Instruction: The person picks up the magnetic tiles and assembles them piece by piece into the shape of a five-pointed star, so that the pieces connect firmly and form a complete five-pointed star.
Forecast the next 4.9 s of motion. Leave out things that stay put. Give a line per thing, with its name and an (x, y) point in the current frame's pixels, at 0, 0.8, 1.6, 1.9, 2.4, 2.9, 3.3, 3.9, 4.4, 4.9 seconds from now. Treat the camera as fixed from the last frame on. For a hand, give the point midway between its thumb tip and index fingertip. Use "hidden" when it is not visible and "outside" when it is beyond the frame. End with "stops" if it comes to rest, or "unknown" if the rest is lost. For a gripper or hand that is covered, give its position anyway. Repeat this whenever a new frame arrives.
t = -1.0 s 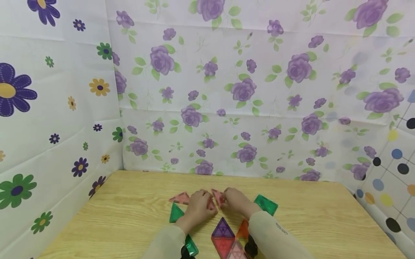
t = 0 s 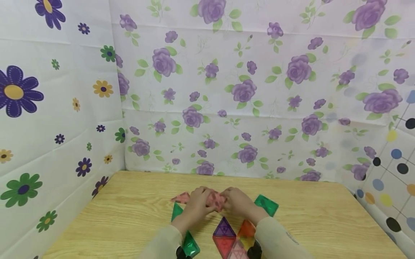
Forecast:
green triangular magnetic tile: hidden (168, 248) (168, 248) (168, 248) (168, 248) (166, 247) (168, 249) (174, 251) (180, 250) (181, 250)
left hand: (213, 197) (209, 195) (193, 221) (187, 230) (179, 240) (174, 245) (174, 249) (181, 250) (184, 249) (186, 250)
right hand: (219, 198) (218, 199) (206, 217) (199, 228) (189, 240) (186, 251) (187, 254) (189, 254) stops

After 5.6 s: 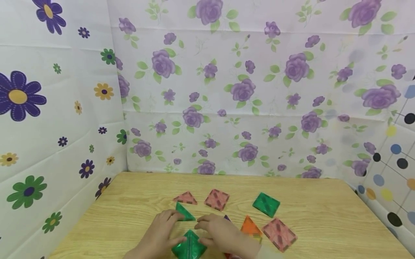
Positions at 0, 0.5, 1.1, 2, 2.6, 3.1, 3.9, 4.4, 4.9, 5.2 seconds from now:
pink triangular magnetic tile: (186, 198) (186, 198) (187, 198) (186, 198) (185, 199) (187, 200) (189, 205) (191, 206) stops
left hand: (184, 225) (186, 208) (186, 207) (183, 209) (183, 209) (183, 208) (183, 210) (184, 210) stops
right hand: (195, 231) (193, 206) (190, 196) (184, 196) (186, 198) (191, 203) (193, 207) (194, 209) (195, 211) (196, 212)

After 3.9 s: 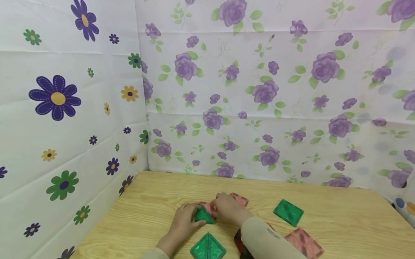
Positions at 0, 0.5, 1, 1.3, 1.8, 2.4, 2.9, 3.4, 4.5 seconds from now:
pink triangular magnetic tile: (208, 207) (210, 209) (210, 209) (211, 210) (215, 213) stops
left hand: (201, 212) (202, 212) (203, 213) (205, 214) (208, 211) (217, 207) (230, 213) (242, 226) (244, 243)
right hand: (211, 209) (213, 211) (213, 213) (214, 215) (218, 210) (226, 202) (238, 206) (252, 219) (272, 242)

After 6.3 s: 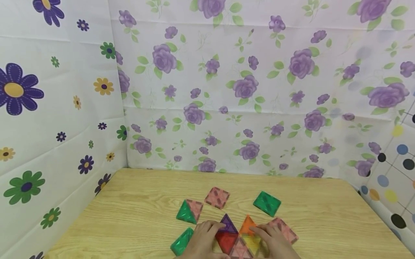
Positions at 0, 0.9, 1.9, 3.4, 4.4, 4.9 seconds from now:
left hand: (226, 236) (223, 228) (215, 219) (218, 223) (226, 229) (227, 232)
right hand: (246, 238) (251, 230) (255, 224) (253, 224) (251, 224) (248, 227)

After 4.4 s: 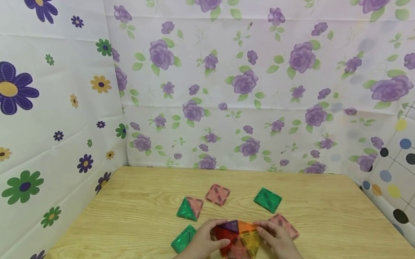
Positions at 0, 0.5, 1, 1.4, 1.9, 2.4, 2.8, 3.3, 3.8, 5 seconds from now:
multicolored five-triangle magnetic tile assembly: (238, 238) (238, 239) (238, 238) (238, 236) (238, 234) (237, 232) stops
left hand: (226, 226) (228, 229) (227, 229) (226, 228) (226, 226) (226, 224) (226, 222) (228, 222) (218, 201) (216, 193)
right hand: (251, 221) (248, 225) (248, 224) (248, 226) (246, 227) (246, 226) (245, 225) (246, 222) (240, 201) (226, 186)

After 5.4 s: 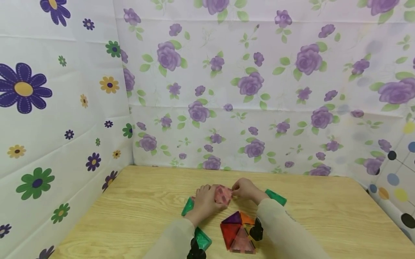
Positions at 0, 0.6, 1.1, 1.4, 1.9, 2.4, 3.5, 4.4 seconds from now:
pink triangular magnetic tile: (219, 197) (220, 194) (222, 190) (221, 191) (221, 202) (225, 210) (226, 214) (227, 215)
pink triangular magnetic tile: (226, 193) (228, 191) (229, 186) (230, 187) (230, 198) (233, 206) (234, 210) (235, 211)
left hand: (220, 194) (222, 190) (215, 181) (212, 182) (214, 194) (217, 201) (220, 202) (229, 185)
right hand: (230, 192) (231, 185) (232, 180) (232, 180) (233, 189) (235, 197) (232, 202) (239, 195)

